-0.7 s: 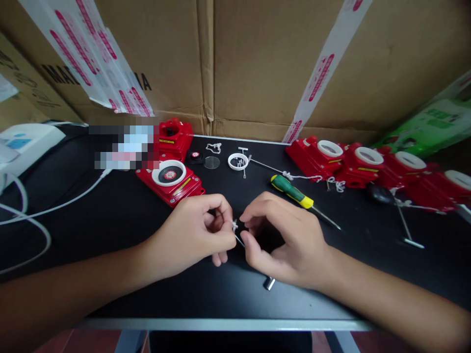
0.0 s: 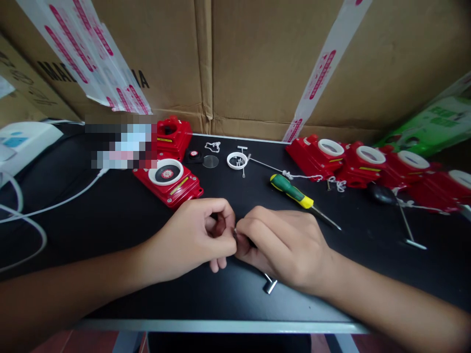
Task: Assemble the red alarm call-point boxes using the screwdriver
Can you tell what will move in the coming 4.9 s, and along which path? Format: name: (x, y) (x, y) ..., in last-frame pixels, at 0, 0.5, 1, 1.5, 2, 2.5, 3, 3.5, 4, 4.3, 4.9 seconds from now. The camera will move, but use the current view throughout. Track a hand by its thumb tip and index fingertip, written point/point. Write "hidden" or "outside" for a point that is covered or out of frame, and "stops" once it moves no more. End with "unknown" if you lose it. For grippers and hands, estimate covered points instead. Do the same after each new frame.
metal T-handle key: (266, 276) (266, 280) (249, 254) (249, 254) (235, 240) (235, 225) (338, 122) (282, 144) (276, 152) (261, 157) (260, 164)
white string: (234, 232) (236, 237) (244, 218) (248, 203) (246, 192) (231, 194) (239, 216) (217, 246) (214, 213) stops
left hand: (229, 248)/(229, 236) (228, 251)/(223, 239) (221, 231)/(217, 225) (227, 219)/(230, 208) (226, 222)/(226, 221) (227, 199)/(229, 204) (234, 220)/(226, 243) (258, 342)/(232, 348) (247, 273)/(249, 284) (246, 273)/(248, 285) (243, 278)/(246, 288)
right hand: (241, 231)/(245, 241) (247, 232)/(247, 239) (271, 216)/(279, 219) (281, 187)/(293, 189) (283, 162)/(292, 172) (234, 237)/(253, 248) (323, 137)/(327, 162) (289, 156)/(279, 162) (276, 159)/(276, 160) (260, 161)/(264, 159) (277, 165)/(269, 166)

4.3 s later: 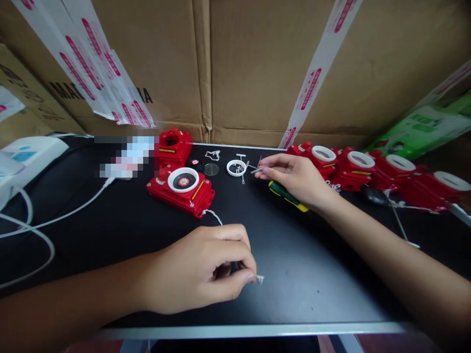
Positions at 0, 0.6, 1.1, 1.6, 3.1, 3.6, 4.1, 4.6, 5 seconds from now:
red call-point box with white ring: (181, 189) (181, 189) (181, 189) (181, 189) (181, 189) (181, 189) (181, 189) (181, 189) (198, 205)
metal T-handle key: (260, 165) (258, 170) (253, 166) (249, 169) stops
white string: (218, 219) (219, 220) (219, 221) (219, 220) (237, 245) (245, 236) (247, 236) (251, 239) (256, 213)
metal T-handle key with tether: (253, 167) (253, 167) (258, 170) (263, 164) (271, 169) stops
left hand: (249, 276)/(252, 287) (247, 281)/(250, 290) (246, 281)/(249, 292) (243, 281)/(248, 289) (239, 231)/(246, 239) (238, 233)/(246, 241) (238, 235)/(248, 240) (243, 237)/(245, 241) (214, 203)/(224, 202)
right hand: (258, 168)/(262, 165) (274, 171)/(267, 172) (263, 175)/(255, 163) (269, 170)/(252, 158) (256, 185)/(249, 180) (256, 187)/(251, 184) (260, 185)/(253, 178) (237, 250)/(253, 242) (282, 194)/(295, 220)

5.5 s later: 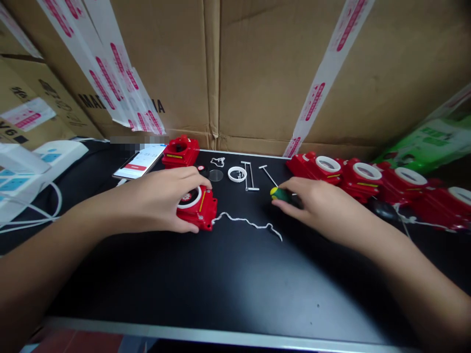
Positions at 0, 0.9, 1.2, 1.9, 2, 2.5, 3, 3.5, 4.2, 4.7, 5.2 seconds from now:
red call-point box with white ring: (194, 205) (209, 200) (211, 198) (208, 191) stops
green and yellow screwdriver: (288, 199) (291, 190) (289, 190) (297, 190) (299, 191) (300, 191) (302, 192) (302, 191) (298, 189) (294, 181) (297, 183)
white string: (249, 223) (255, 231) stops
left hand: (196, 223)/(209, 189) (221, 221)/(221, 180) (221, 220)/(221, 179) (224, 212)/(215, 173) stops
right hand: (276, 199)/(282, 198) (298, 167)/(301, 180) (297, 167)/(299, 179) (305, 167)/(314, 181) (308, 168)/(318, 183) (311, 169)/(319, 185) (311, 169)/(319, 185) (312, 170)/(318, 186) (304, 167)/(314, 177) (322, 158)/(312, 169) (331, 169)/(321, 155)

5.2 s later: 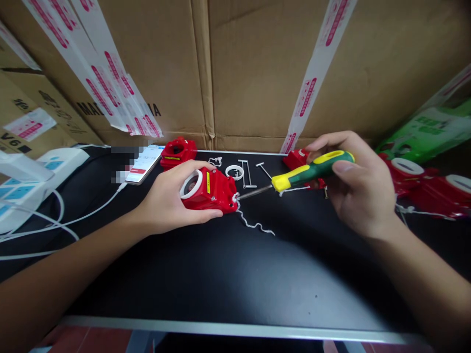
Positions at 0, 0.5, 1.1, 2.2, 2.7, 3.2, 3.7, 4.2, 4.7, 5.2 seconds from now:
right hand: (322, 163)/(312, 150) (325, 152)/(312, 153) (322, 158)/(305, 153) (320, 152)/(300, 167) (319, 153)/(300, 163) (327, 146)/(303, 164) (328, 151)/(303, 164) (328, 149)/(304, 159) (318, 147)/(306, 163) (320, 151)/(313, 164)

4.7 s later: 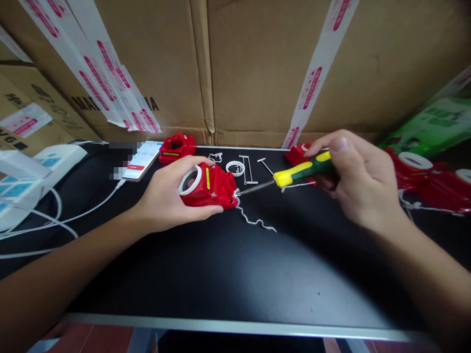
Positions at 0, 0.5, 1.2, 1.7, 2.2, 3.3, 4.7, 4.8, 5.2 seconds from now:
red call-point box with white ring: (208, 186) (207, 186) (208, 186) (207, 184) (207, 185) (207, 185) (199, 202) stops
green and yellow screwdriver: (292, 175) (293, 176) (294, 178) (293, 178) (294, 181) (293, 169) (275, 179) stops
white string: (253, 223) (253, 222) (254, 222) (254, 222) (253, 223) (253, 221) (245, 218) (242, 221) (242, 220)
left hand: (221, 207)/(213, 168) (221, 207)/(213, 168) (221, 207)/(213, 168) (220, 205)/(213, 166) (219, 204)/(212, 166) (218, 203)/(211, 166) (223, 222)/(237, 214) (222, 220)/(234, 218) (219, 217)/(230, 221)
right hand: (325, 139)/(310, 158) (326, 143)/(319, 158) (317, 163)/(319, 161) (319, 156)/(315, 161) (321, 160)/(314, 160) (321, 156)/(312, 149) (281, 165)/(282, 155) (280, 166)/(281, 157) (282, 163)/(283, 156)

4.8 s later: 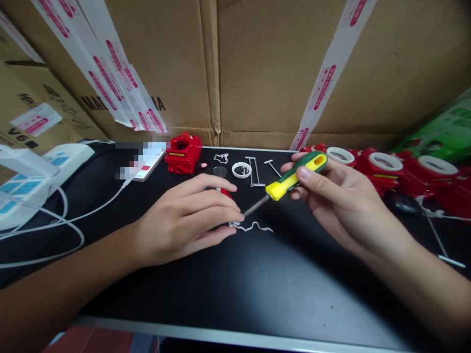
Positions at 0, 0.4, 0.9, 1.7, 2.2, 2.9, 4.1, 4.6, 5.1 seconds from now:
red call-point box with white ring: (210, 201) (210, 201) (210, 201) (210, 201) (210, 201) (210, 201) (210, 201) (203, 213) (221, 223)
green and yellow screwdriver: (284, 183) (285, 181) (295, 176) (283, 178) (314, 153) (353, 144) (350, 152) (325, 176) (308, 176)
white string: (250, 227) (250, 226) (247, 225) (240, 224) (227, 219) (236, 177) (219, 157) stops
left hand: (228, 225)/(242, 223) (226, 221)/(238, 226) (227, 216)/(239, 223) (225, 204)/(223, 211) (221, 187)/(218, 192) (242, 141)/(238, 146) (207, 121)/(210, 124) (200, 224)/(208, 191) (212, 235)/(223, 201)
right hand: (292, 169)/(292, 159) (294, 166)/(294, 158) (306, 153)/(303, 151) (297, 162)/(296, 162) (348, 137)/(334, 144) (398, 111)/(368, 128) (385, 118)/(358, 137) (343, 134)/(331, 156) (326, 155)/(326, 151)

